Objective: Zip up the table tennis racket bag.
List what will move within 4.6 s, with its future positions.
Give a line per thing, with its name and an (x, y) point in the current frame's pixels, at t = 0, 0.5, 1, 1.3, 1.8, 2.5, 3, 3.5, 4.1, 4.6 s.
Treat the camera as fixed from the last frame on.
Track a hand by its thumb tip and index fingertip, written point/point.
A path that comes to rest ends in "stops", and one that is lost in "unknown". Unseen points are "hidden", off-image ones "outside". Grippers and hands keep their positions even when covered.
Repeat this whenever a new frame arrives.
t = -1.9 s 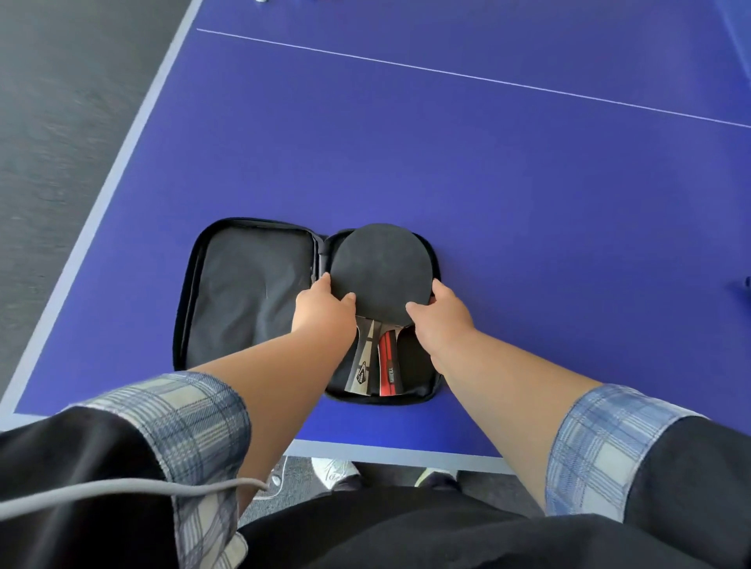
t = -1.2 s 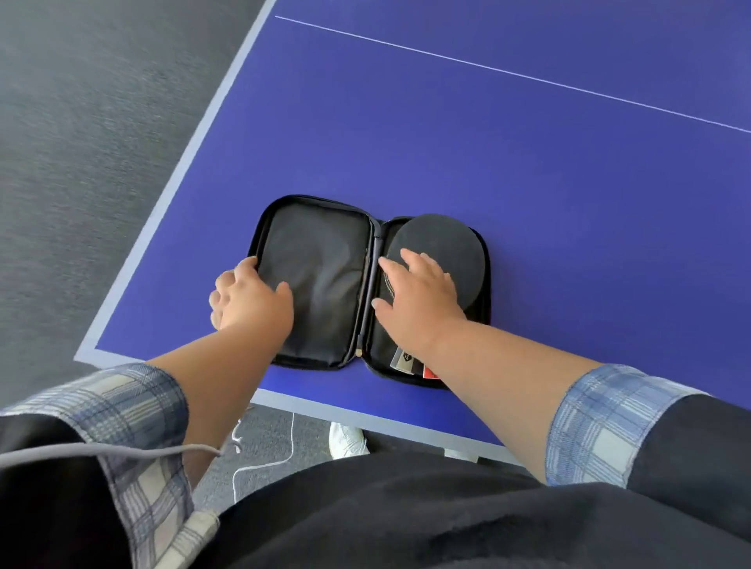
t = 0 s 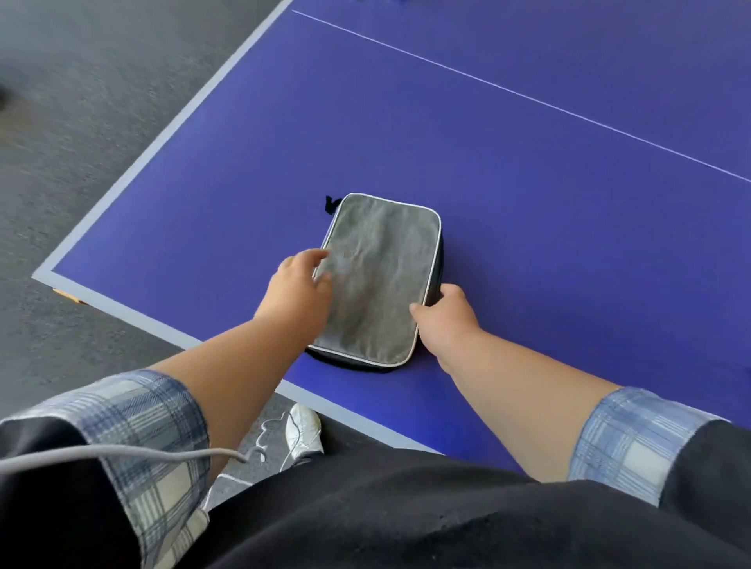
left hand: (325, 269)/(326, 252) (297, 318)/(315, 300) (294, 333)/(296, 333) (280, 331)/(276, 345) (327, 371)/(325, 377) (388, 381)/(381, 393) (402, 298)/(412, 275) (405, 276)/(409, 241) stops
right hand: (413, 302)/(428, 289) (334, 290)/(350, 245) (327, 294)/(349, 244) (325, 294)/(349, 244) (322, 294)/(348, 242) (382, 378)/(381, 398) (405, 371)/(408, 390) (440, 338)/(449, 353) (455, 231)/(453, 239) (418, 202)/(414, 213)

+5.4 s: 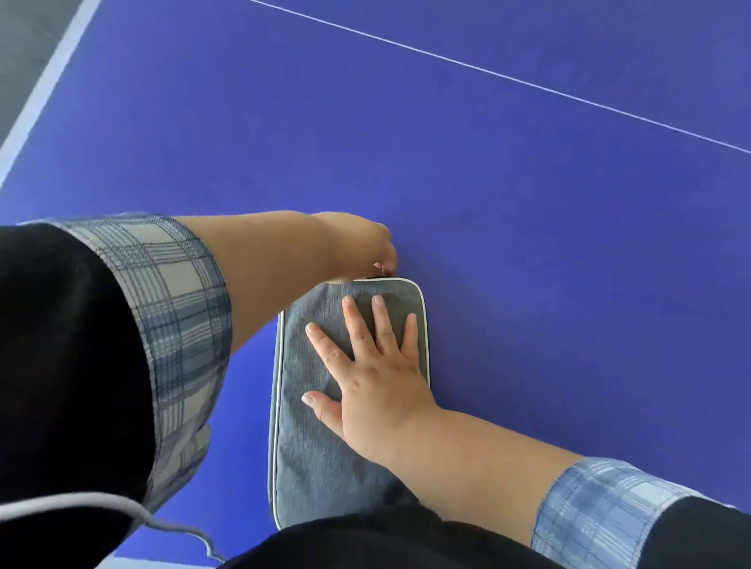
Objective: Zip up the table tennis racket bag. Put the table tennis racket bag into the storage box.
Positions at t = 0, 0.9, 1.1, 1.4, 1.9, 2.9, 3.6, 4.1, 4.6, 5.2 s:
gray racket bag with white piping: (350, 399) (353, 394) (351, 398) (356, 405) (547, 423) outside outside outside outside outside
left hand: (373, 267)/(384, 280) (249, 293)/(285, 274) (254, 324)/(222, 288) (331, 383)/(309, 390) (541, 408)/(489, 391) outside outside outside outside unknown
right hand: (309, 389)/(314, 321) (312, 380)/(320, 310) (400, 363)/(438, 311) (396, 406)/(404, 390) (617, 537)/(582, 507) outside outside outside outside unknown

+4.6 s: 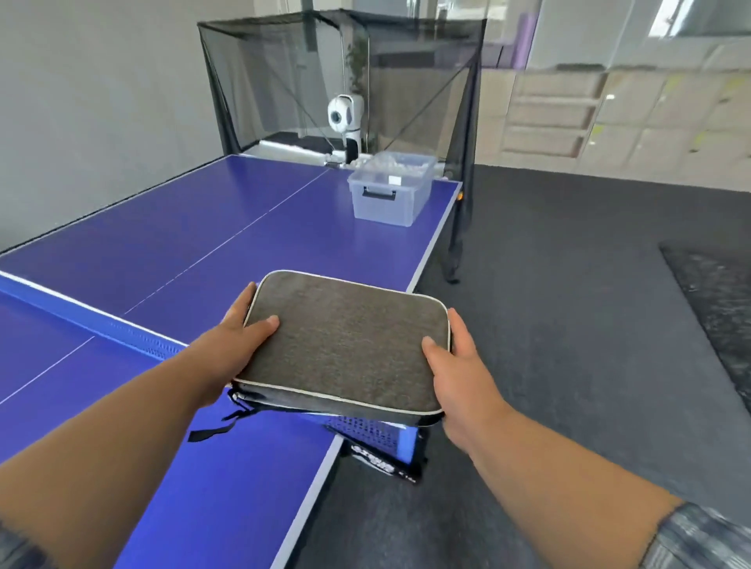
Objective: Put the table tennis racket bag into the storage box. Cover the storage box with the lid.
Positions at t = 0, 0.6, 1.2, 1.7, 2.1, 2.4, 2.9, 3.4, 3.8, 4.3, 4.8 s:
gray racket bag with white piping: (345, 343) (557, 260) (520, 166) (481, 141) (430, 138) (408, 145) (392, 193) (396, 199) (389, 200) stops
black racket bag with red window: (329, 412) (544, 319) (513, 204) (488, 163) (446, 151) (423, 157) (414, 191) (418, 193) (424, 171) hidden hidden
clear plastic box lid: (294, 325) (294, 325) (294, 325) (294, 325) (294, 325) (294, 325) (294, 325) (294, 325) (294, 325) (294, 325) (308, 317)
left hand: (276, 315)/(256, 281) (498, 238)/(485, 219) (481, 151)/(470, 143) (455, 131)/(443, 124) (412, 131)/(399, 126) (392, 142)/(379, 139) (385, 191)/(378, 197) (394, 196)/(377, 203) (394, 165)/(388, 164) (393, 262)/(379, 266) (372, 308)/(364, 310)
right hand: (427, 338)/(445, 306) (639, 248)/(628, 221) (574, 154)/(565, 142) (513, 123)/(507, 119) (453, 122)/(446, 118) (426, 131)/(419, 127) (401, 167)/(390, 167) (400, 176)/(390, 172) (385, 156)/(375, 152) (380, 230)/(367, 237) (371, 282)/(362, 289)

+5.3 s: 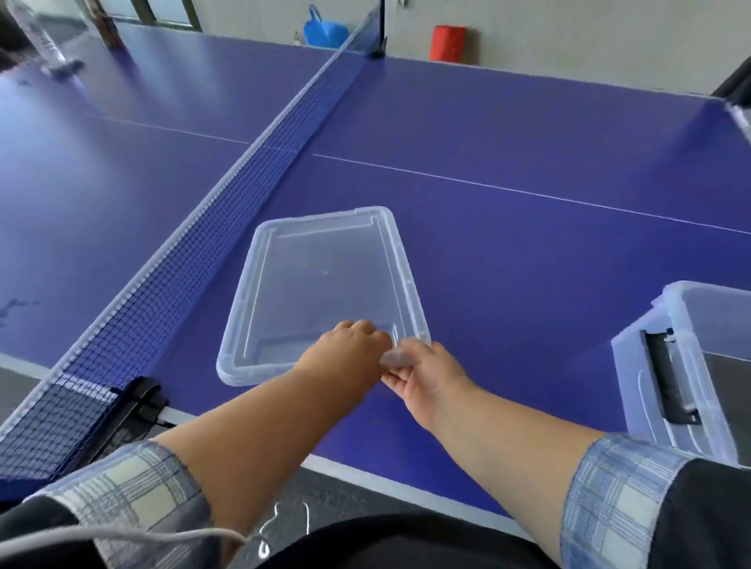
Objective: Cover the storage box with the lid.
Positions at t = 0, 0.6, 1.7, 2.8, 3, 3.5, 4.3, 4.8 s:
clear plastic box lid: (323, 291) (563, 278) outside outside outside outside outside outside
left hand: (377, 362)/(386, 342) (696, 390)/(701, 382) outside outside outside outside outside outside
right hand: (387, 361)/(396, 356) (688, 384)/(709, 371) outside outside outside outside outside outside

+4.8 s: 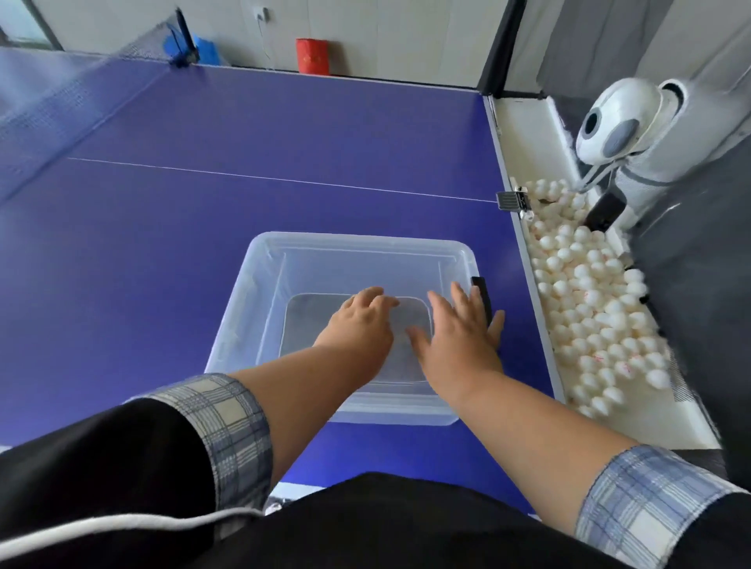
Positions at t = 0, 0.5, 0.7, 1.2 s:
clear plastic box lid: (352, 319) (353, 313) (346, 311) (337, 313)
left hand: (380, 321)/(392, 295) (238, 322)/(211, 309) (203, 294)/(219, 309) (224, 278)/(229, 267)
right hand: (411, 323)/(433, 289) (278, 297)/(305, 270) (265, 297)/(300, 268) (252, 304)/(289, 268)

